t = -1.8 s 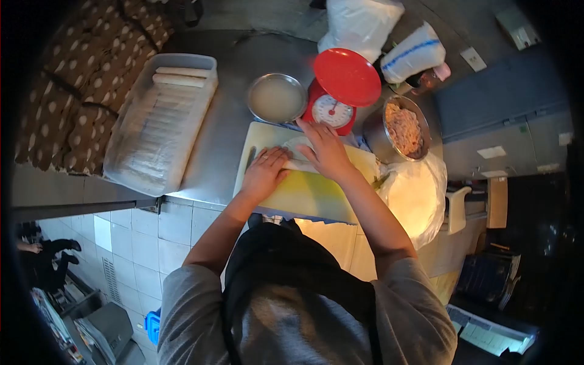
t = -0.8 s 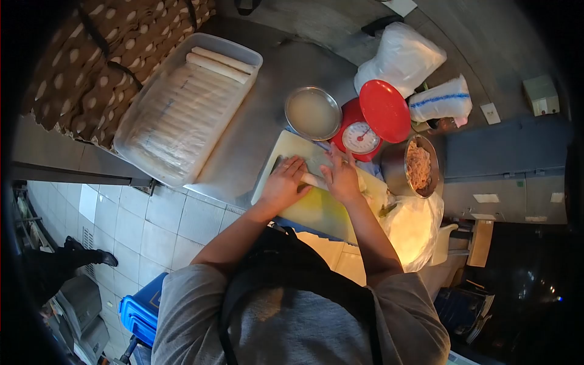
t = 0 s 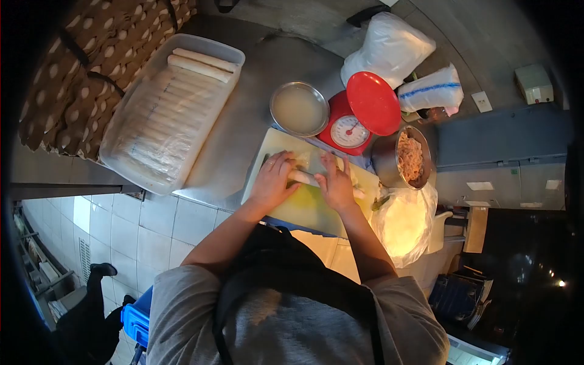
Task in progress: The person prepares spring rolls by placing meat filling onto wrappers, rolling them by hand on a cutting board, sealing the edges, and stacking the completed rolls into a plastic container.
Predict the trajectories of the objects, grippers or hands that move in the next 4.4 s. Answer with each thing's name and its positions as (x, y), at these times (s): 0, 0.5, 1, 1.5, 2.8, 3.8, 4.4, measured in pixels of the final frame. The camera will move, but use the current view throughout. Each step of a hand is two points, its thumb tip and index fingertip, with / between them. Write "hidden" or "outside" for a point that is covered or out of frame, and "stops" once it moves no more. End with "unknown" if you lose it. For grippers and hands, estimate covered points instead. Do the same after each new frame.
spring roll: (310, 180) (314, 181) (317, 182) (321, 184) (324, 184) (333, 176) (326, 202)
left hand: (296, 184)/(294, 161) (294, 186)/(303, 176) (294, 186)/(302, 175) (296, 185)/(302, 176) (300, 185)/(304, 176) (313, 182)/(323, 167) (302, 205)/(309, 194)
right hand: (314, 175)/(329, 152) (318, 183)/(326, 161) (330, 170)/(333, 152) (347, 154)/(348, 138) (350, 186)/(352, 172) (346, 192)/(348, 178) (344, 214)/(348, 204)

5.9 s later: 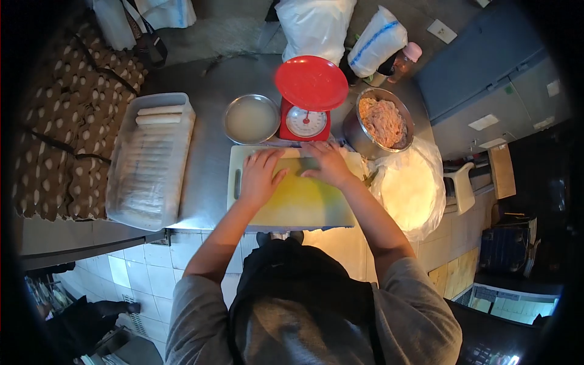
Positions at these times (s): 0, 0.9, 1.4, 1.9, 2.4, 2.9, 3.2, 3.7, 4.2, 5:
spring roll: (293, 153) (270, 182) (283, 199) (280, 200) (288, 205) (293, 224) (290, 197) (287, 185) (262, 167) (283, 185)
left hand: (285, 170)/(281, 152) (297, 185)/(279, 189) (301, 195)/(289, 197) (310, 205)/(294, 204) (320, 218)/(300, 218) (321, 252)/(298, 243) (329, 215)/(310, 209) (307, 181)/(289, 184) (248, 121)/(246, 130) (308, 194)/(295, 189)
right hand: (304, 174)/(304, 144) (281, 203)/(283, 177) (276, 243)/(277, 204) (298, 245)/(278, 202) (328, 246)/(291, 207) (343, 228)/(295, 225) (350, 195)/(303, 188) (275, 232)/(284, 193) (279, 194)/(277, 162) (298, 204)/(298, 178)

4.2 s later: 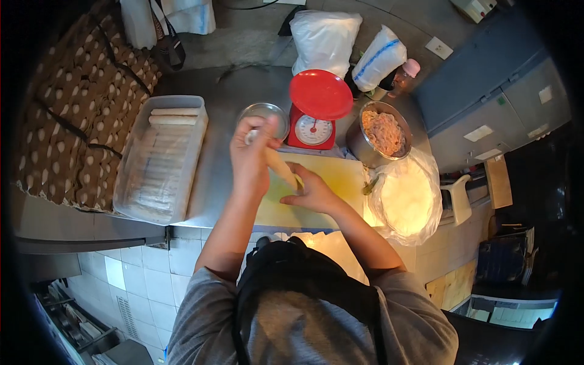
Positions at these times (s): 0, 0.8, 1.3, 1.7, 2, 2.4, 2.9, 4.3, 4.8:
spring roll: (277, 164) (296, 182) (303, 184) (303, 174) (310, 177) (306, 169) (305, 167) (294, 183) (282, 185)
left hand: (272, 120)/(268, 129) (317, 191)/(306, 187) (322, 188)/(314, 185) (324, 186)/(312, 182) (324, 191)/(314, 185) (325, 175)/(320, 173) (324, 171)/(313, 167) (298, 169)/(286, 140) (283, 162)/(281, 155)
right hand: (289, 193)/(288, 163) (312, 196)/(313, 172) (304, 203)/(308, 183) (316, 188)/(310, 173) (335, 169)/(315, 170) (318, 206)/(310, 181) (325, 183)/(323, 154) (284, 189)/(291, 171) (286, 201)/(285, 172)

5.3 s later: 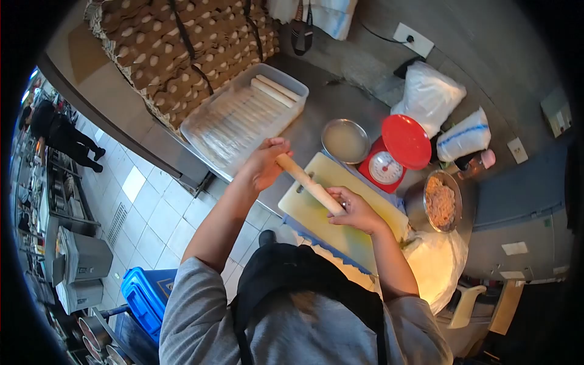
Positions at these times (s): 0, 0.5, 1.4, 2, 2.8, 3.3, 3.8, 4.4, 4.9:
spring roll: (308, 183) (266, 96) stops
round spring roll wrapper: (432, 270) (432, 270) (432, 270) (432, 270) (432, 270) (432, 270) (434, 272) (439, 271) (455, 291)
left hand: (286, 144)/(284, 139) (246, 83)/(248, 82) (259, 88)/(257, 86) (260, 84)/(262, 85) (258, 89)/(258, 88) (251, 95)/(252, 92) (333, 138)/(334, 118) (420, 271)/(428, 260) (419, 272)/(426, 256)
right hand: (330, 219)/(326, 193) (284, 111)/(285, 99) (284, 103)/(286, 99) (275, 111)/(279, 106) (265, 110)/(265, 104) (376, 229)/(378, 220) (411, 271)/(417, 269) (429, 276)/(428, 271) (469, 310)/(463, 310)

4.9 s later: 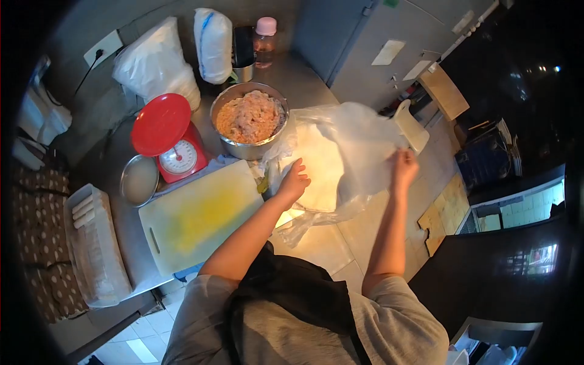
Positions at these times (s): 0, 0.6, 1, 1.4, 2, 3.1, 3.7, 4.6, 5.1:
round spring roll wrapper: (365, 151) (225, 216) (205, 220) stops
portion of meat filling: hidden hidden hidden hidden hidden (244, 123) (248, 135) (167, 118) (169, 121)
left hand: (310, 180)/(301, 160) (186, 213)/(187, 204) (169, 225)/(163, 212) (186, 208)/(182, 196) (231, 137)/(211, 130) (229, 138)/(212, 129) (226, 137)/(214, 128) (189, 242)/(177, 224) (183, 255)/(177, 238)
right hand: (400, 148)/(395, 153) (245, 161)/(241, 159) (242, 193)/(239, 183) (254, 121)/(253, 113) (245, 138)/(245, 138) (226, 132)/(230, 130) (250, 151)/(234, 140) (163, 126)/(152, 108) (176, 80)/(183, 83)

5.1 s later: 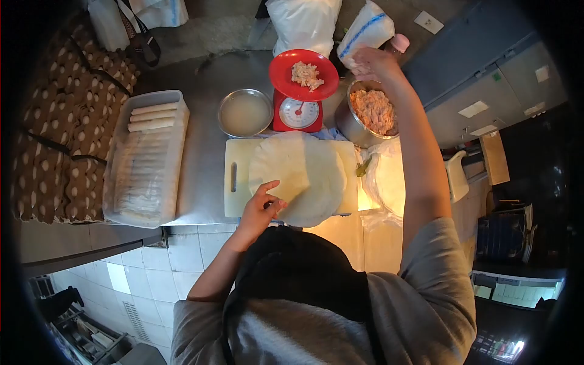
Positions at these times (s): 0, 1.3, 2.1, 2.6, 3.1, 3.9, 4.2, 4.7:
portion of meat filling: (307, 76) (307, 76) (299, 158) (300, 179) (305, 179) (303, 182) (299, 180) (289, 181)
left hand: (283, 202)/(278, 183) (267, 205)/(265, 189) (280, 186)/(272, 162) (291, 185)/(300, 170) (294, 193)/(300, 167) (298, 189)/(306, 172) (281, 189)/(287, 172) (279, 185)/(282, 174)
right hand: (354, 52)/(352, 56) (383, 91)/(384, 91) (301, 171)/(291, 153) (312, 190)/(307, 183) (324, 178)/(322, 164) (313, 190)/(312, 177) (316, 192)/(317, 172) (307, 183)/(305, 179)

